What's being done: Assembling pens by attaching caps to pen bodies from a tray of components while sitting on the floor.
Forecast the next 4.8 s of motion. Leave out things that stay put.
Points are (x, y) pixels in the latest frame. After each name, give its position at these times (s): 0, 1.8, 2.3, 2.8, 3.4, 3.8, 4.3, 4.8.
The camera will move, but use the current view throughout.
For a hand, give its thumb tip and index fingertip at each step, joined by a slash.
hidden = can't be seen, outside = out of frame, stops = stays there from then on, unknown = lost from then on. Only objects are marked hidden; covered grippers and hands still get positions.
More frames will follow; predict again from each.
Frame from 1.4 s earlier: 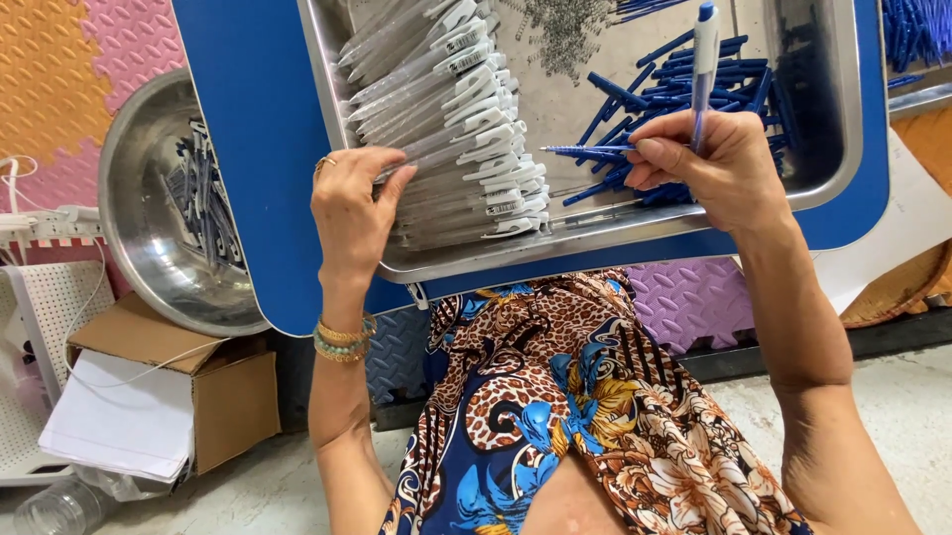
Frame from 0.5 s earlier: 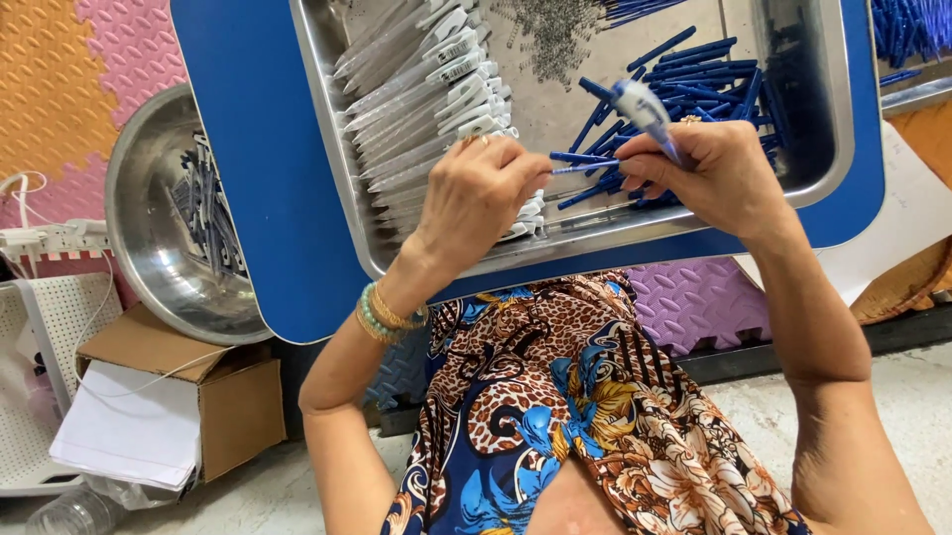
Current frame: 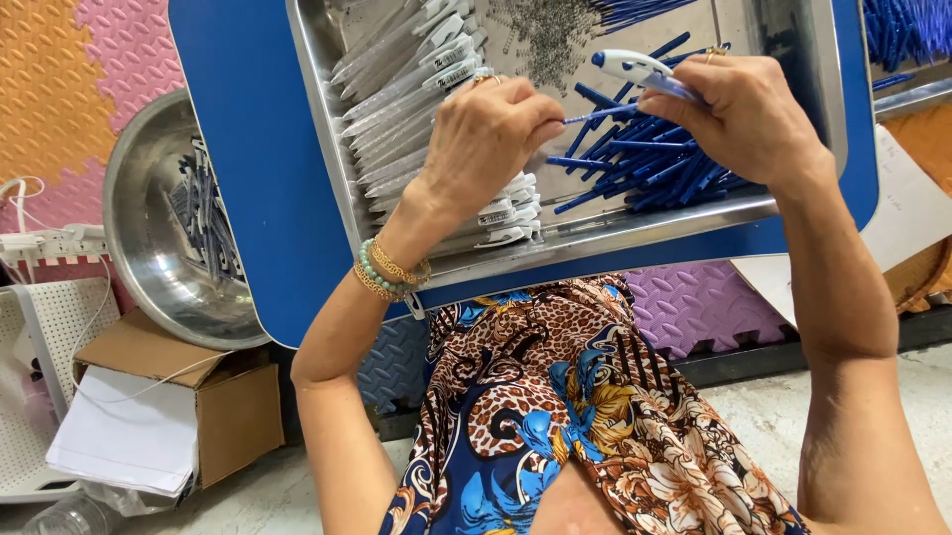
clear pen with white clip and blue button: (654, 79) (626, 16) (638, 11) (654, 4) (797, 169) (715, 207) (639, 236) (731, 193)
clear pen barrel with white clip: (414, 305) (414, 305) (414, 305) (414, 305) (347, 263) (388, 259) (460, 248) (531, 273)
left hand: (564, 125)/(549, 121) (537, 90)/(531, 91) (476, 102)/(482, 74) (409, 288)/(368, 247) (371, 284)/(352, 271) (406, 268)/(393, 229) (489, 247)/(475, 238) (512, 268)/(529, 246)
right hand: (645, 104)/(693, 115) (653, 25)/(650, 19) unknown

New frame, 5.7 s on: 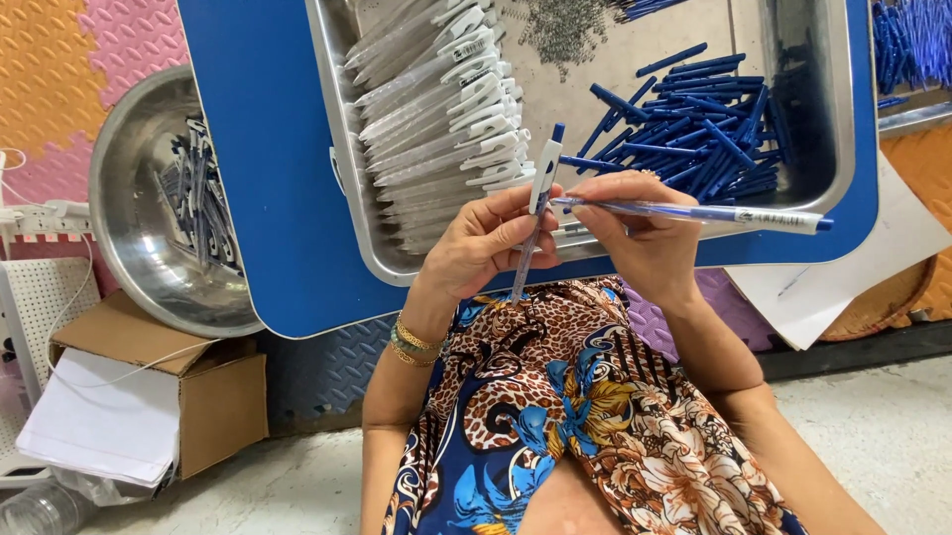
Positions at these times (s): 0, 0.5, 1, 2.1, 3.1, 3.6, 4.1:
clear pen with white clip and blue button: (696, 213) (684, 224) (645, 262) (650, 261) (662, 115) (673, 139) (814, 109)
clear pen barrel with white clip: (534, 223) (540, 225) (539, 223) (537, 218) (541, 231) (553, 239) (551, 249)
blue plastic pen plunger: hidden hidden hidden hidden hidden (604, 197) (718, 157)
left hand: (532, 220)/(553, 189) (540, 227)/(558, 184) (541, 228)/(547, 184) (538, 223)/(548, 179) (548, 234)/(568, 187) (560, 251)/(584, 205) (552, 265)/(576, 221)
right hand: (574, 209)/(582, 194) (567, 209)/(575, 194) (555, 215)/(562, 211) (561, 211)/(568, 207) (592, 157)/(579, 150) (608, 166)/(610, 184) (739, 139)/(729, 151)

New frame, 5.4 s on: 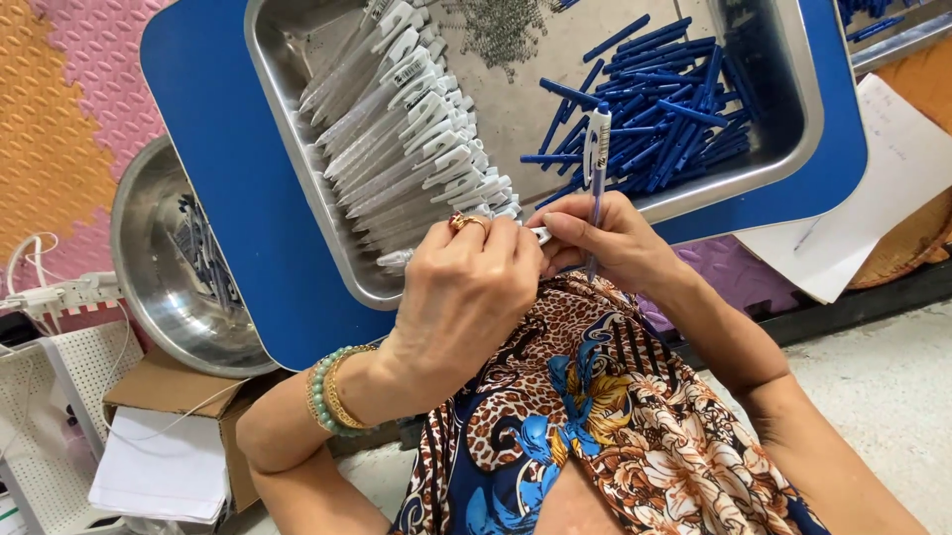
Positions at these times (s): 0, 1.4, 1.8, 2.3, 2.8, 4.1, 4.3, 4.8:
clear pen with white clip and blue button: (598, 181) (671, 148) (685, 137) hidden hidden (587, 88) (599, 84) (762, 54)
clear pen barrel with white clip: (476, 245) (443, 235) (430, 227) (433, 207) (432, 174) (445, 61) (448, 95) (481, 111)
left hand: (529, 249)/(511, 243) (442, 239)/(460, 215) (439, 236)/(451, 211) (455, 215)/(461, 184) (445, 183)/(443, 157) (398, 87)/(358, 11) (421, 85)/(417, 50) (482, 102)/(479, 82)
right hand: (551, 221)/(526, 227) (604, 199)/(591, 189) (612, 181)/(604, 175) unknown

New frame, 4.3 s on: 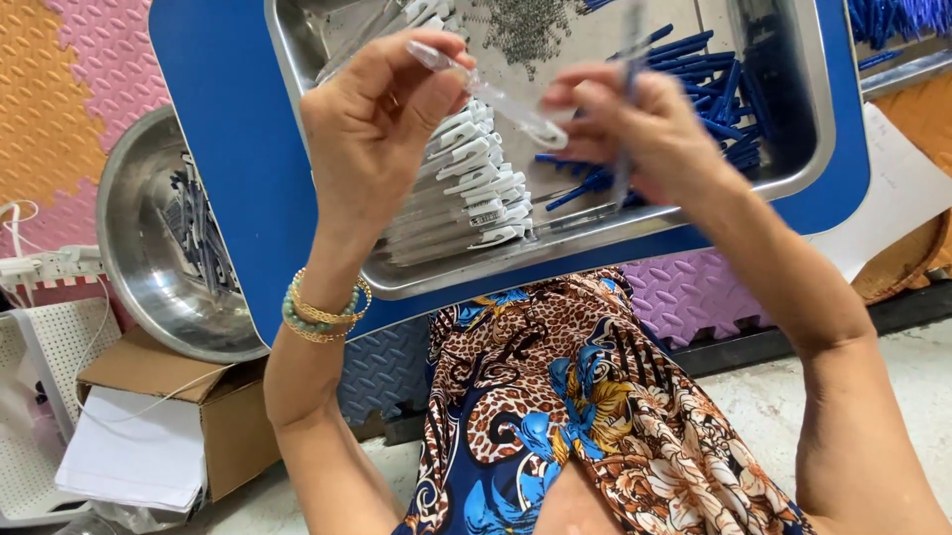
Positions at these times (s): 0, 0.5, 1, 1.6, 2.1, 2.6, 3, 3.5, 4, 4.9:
clear pen with white clip and blue button: (628, 97) (789, 80) (801, 78) (786, 74) (790, 73) (790, 92) (785, 114) (789, 140) (768, 173) (634, 217)
clear pen barrel with white clip: (488, 95) (509, 114) (492, 117) (369, 79) (378, 78) hidden hidden hidden hidden hidden
clear pen barrel with white clip: hidden hidden hidden hidden (316, 197) (316, 197) (324, 218) (335, 242) (301, 259) (472, 247)
left hand: (463, 82)/(461, 48) (510, 105)/(510, 85) (487, 113)/(485, 99) (306, 84)/(304, 87) (340, 87)/(328, 94) (295, 174)/(283, 155) (338, 194)/(322, 181) (325, 211)/(327, 200) (288, 240)/(289, 219) (461, 221)/(502, 198)
right hand: (586, 92)/(566, 87) (785, 5)/outside (787, 16)/(756, 12) (753, 35)/(728, 24) (748, 51)/(726, 43) (790, 50)/(735, 63) (758, 94)/(719, 106) (782, 117)/(718, 137) (806, 144)/(714, 175) (547, 223)/(552, 209)

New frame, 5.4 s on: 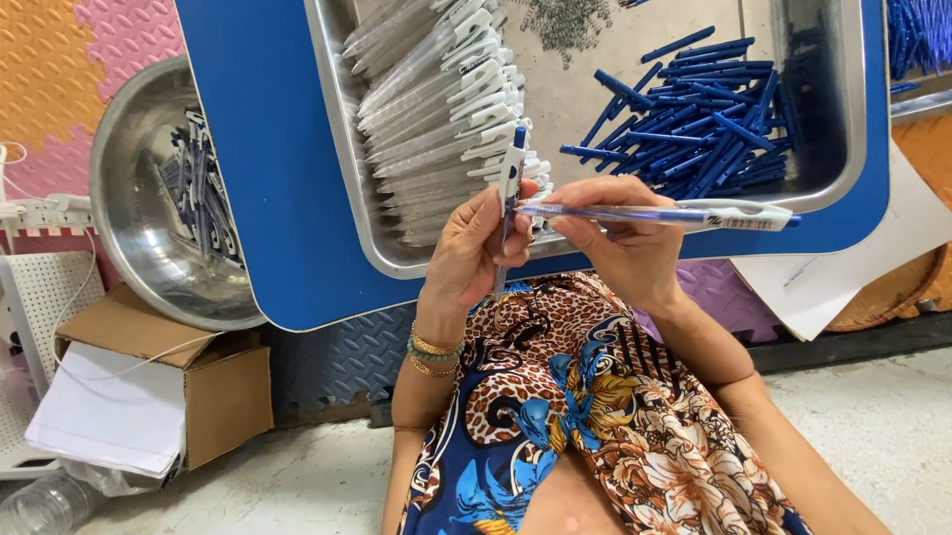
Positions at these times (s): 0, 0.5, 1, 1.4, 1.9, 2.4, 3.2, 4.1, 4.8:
clear pen with white clip and blue button: (662, 214) (656, 217) (662, 222) (618, 278) (745, 146) (639, 159) (663, 142) (880, 57) (759, 115)
clear pen barrel with white clip: (506, 217) (509, 219) (514, 219) (515, 211) (543, 218) (548, 241) (552, 237) (562, 234) (551, 242)
blue plastic pen plunger: hidden hidden hidden hidden hidden hidden (594, 179) (730, 117) hidden
left hand: (494, 197)/(531, 185) (499, 201)/(529, 188) (506, 209)/(525, 187) (507, 204)/(522, 180) (528, 225)/(555, 194) (533, 233)/(560, 202) (544, 236)/(562, 194) (562, 228)/(587, 192) (551, 222)/(576, 190)
right hand: (553, 215)/(572, 199) (547, 213)/(564, 201) (541, 213)/(563, 205) (532, 229)/(545, 229) (638, 154)/(615, 139) (582, 183)/(564, 173) (605, 146)/(586, 155) (775, 64)/(745, 85) (729, 129)/(752, 136)

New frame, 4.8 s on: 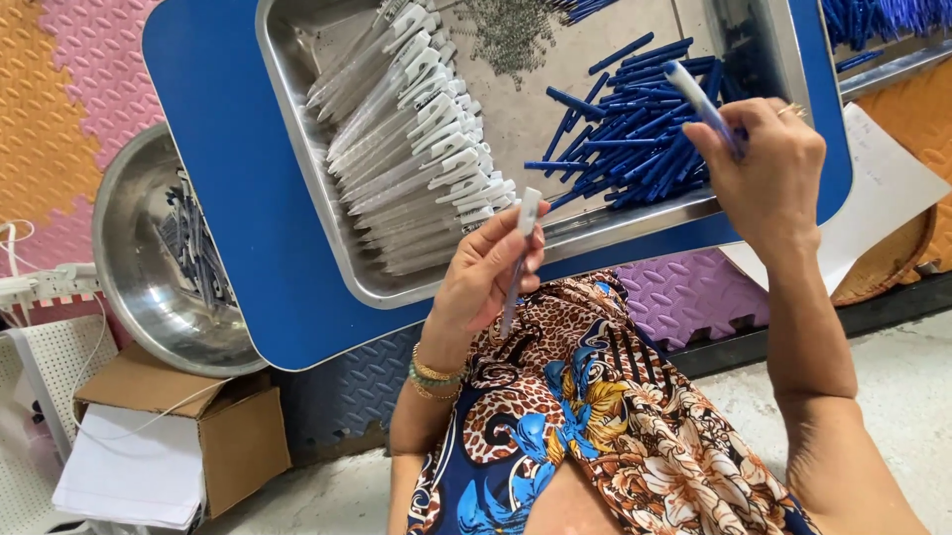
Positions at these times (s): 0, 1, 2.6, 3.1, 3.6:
clear pen with white clip and blue button: (710, 113) (608, 153) hidden (566, 6) hidden
clear pen barrel with white clip: (518, 262) (397, 229) (431, 102) (407, 67) (365, 91)
left hand: (522, 240)/(543, 206) (460, 218)/(455, 219) (475, 108)/(472, 109) (467, 61)/(467, 68) (396, 93)/(390, 64)
right hand: (683, 130)/(708, 133) (559, 196)/(540, 195) unknown

